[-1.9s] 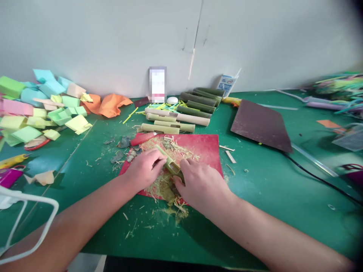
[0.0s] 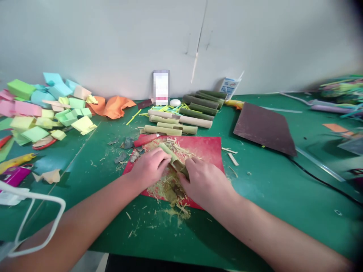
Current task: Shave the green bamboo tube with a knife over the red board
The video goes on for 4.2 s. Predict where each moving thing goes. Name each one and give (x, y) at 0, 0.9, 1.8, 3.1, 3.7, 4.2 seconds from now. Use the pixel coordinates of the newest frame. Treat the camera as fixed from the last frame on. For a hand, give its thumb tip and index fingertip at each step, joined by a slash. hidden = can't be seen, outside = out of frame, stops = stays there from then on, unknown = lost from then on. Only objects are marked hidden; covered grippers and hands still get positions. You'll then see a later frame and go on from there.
left hand: (171, 161)/(171, 162) (163, 147)/(161, 152) (168, 155)/(166, 159) (167, 152)/(164, 157) (169, 155)/(167, 159) (172, 160)/(170, 164)

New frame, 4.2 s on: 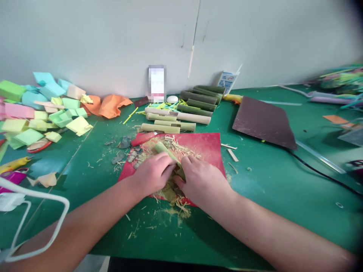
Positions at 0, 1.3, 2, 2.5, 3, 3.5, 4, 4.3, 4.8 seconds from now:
left hand: (170, 158)/(169, 162) (163, 151)/(161, 156) (171, 160)/(171, 164) (170, 159)/(169, 164) (169, 156)/(166, 163) (170, 157)/(168, 163) (167, 157)/(166, 163) (166, 155)/(164, 161) (162, 150)/(160, 154)

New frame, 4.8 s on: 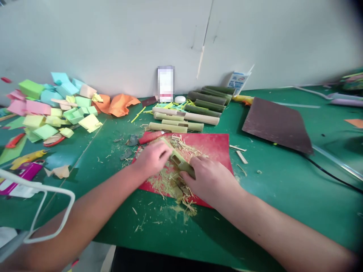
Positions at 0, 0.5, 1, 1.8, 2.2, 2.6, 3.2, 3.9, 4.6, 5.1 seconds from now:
green bamboo tube with a rectangular notch: (178, 159) (177, 159) (179, 161) (182, 137) (186, 134) (192, 129) (187, 130) (185, 132) (185, 131) (179, 140)
left hand: (169, 149)/(166, 153) (168, 150)/(166, 153) (168, 147)/(168, 150) (162, 142)/(162, 142) (163, 143)/(164, 143) (163, 144)/(163, 144) (163, 144)/(163, 144) (163, 144)/(163, 145) (163, 144)/(164, 145) (168, 149)/(170, 147)
right hand: (186, 170)/(192, 172) (185, 170)/(191, 171) (185, 169)/(192, 172) (186, 159)/(186, 155) (188, 156)/(189, 151) (191, 151)/(192, 145) (189, 151)/(190, 146) (186, 153)/(186, 146) (187, 153)/(187, 146) (180, 157)/(179, 156)

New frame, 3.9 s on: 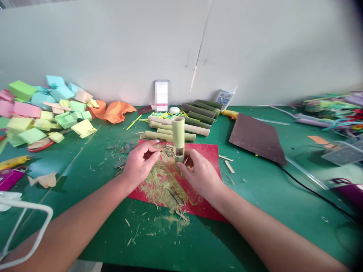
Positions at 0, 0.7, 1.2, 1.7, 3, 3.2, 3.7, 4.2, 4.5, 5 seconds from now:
green bamboo tube with a rectangular notch: (179, 142) (179, 141) (174, 150) (177, 148) (173, 161) (173, 162) (173, 167) stops
left hand: (159, 154)/(159, 154) (159, 154)/(160, 154) (164, 158)/(165, 156) (168, 162)/(168, 157) (153, 162)/(158, 149) (152, 154)/(154, 142) (156, 152)/(158, 149) (158, 154)/(159, 150) (160, 152)/(159, 155) (163, 154)/(160, 159)
right hand: (181, 163)/(180, 155) (181, 162)/(181, 156) (175, 166)/(174, 165) (177, 162)/(177, 162) (189, 167)/(190, 164) (182, 172)/(188, 172) (181, 179)/(185, 177) (179, 180)/(184, 178) stops

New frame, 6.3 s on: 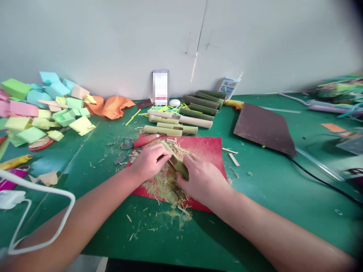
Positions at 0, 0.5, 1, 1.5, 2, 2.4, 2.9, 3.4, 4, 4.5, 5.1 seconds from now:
left hand: (169, 153)/(169, 155) (168, 151)/(169, 154) (159, 144)/(161, 141) (166, 152)/(165, 156) (168, 154)/(164, 159) (168, 154)/(165, 159) (159, 143)/(161, 141) (159, 145)/(161, 141) (158, 147)/(160, 143) (158, 148)/(161, 145) (161, 149)/(163, 147)

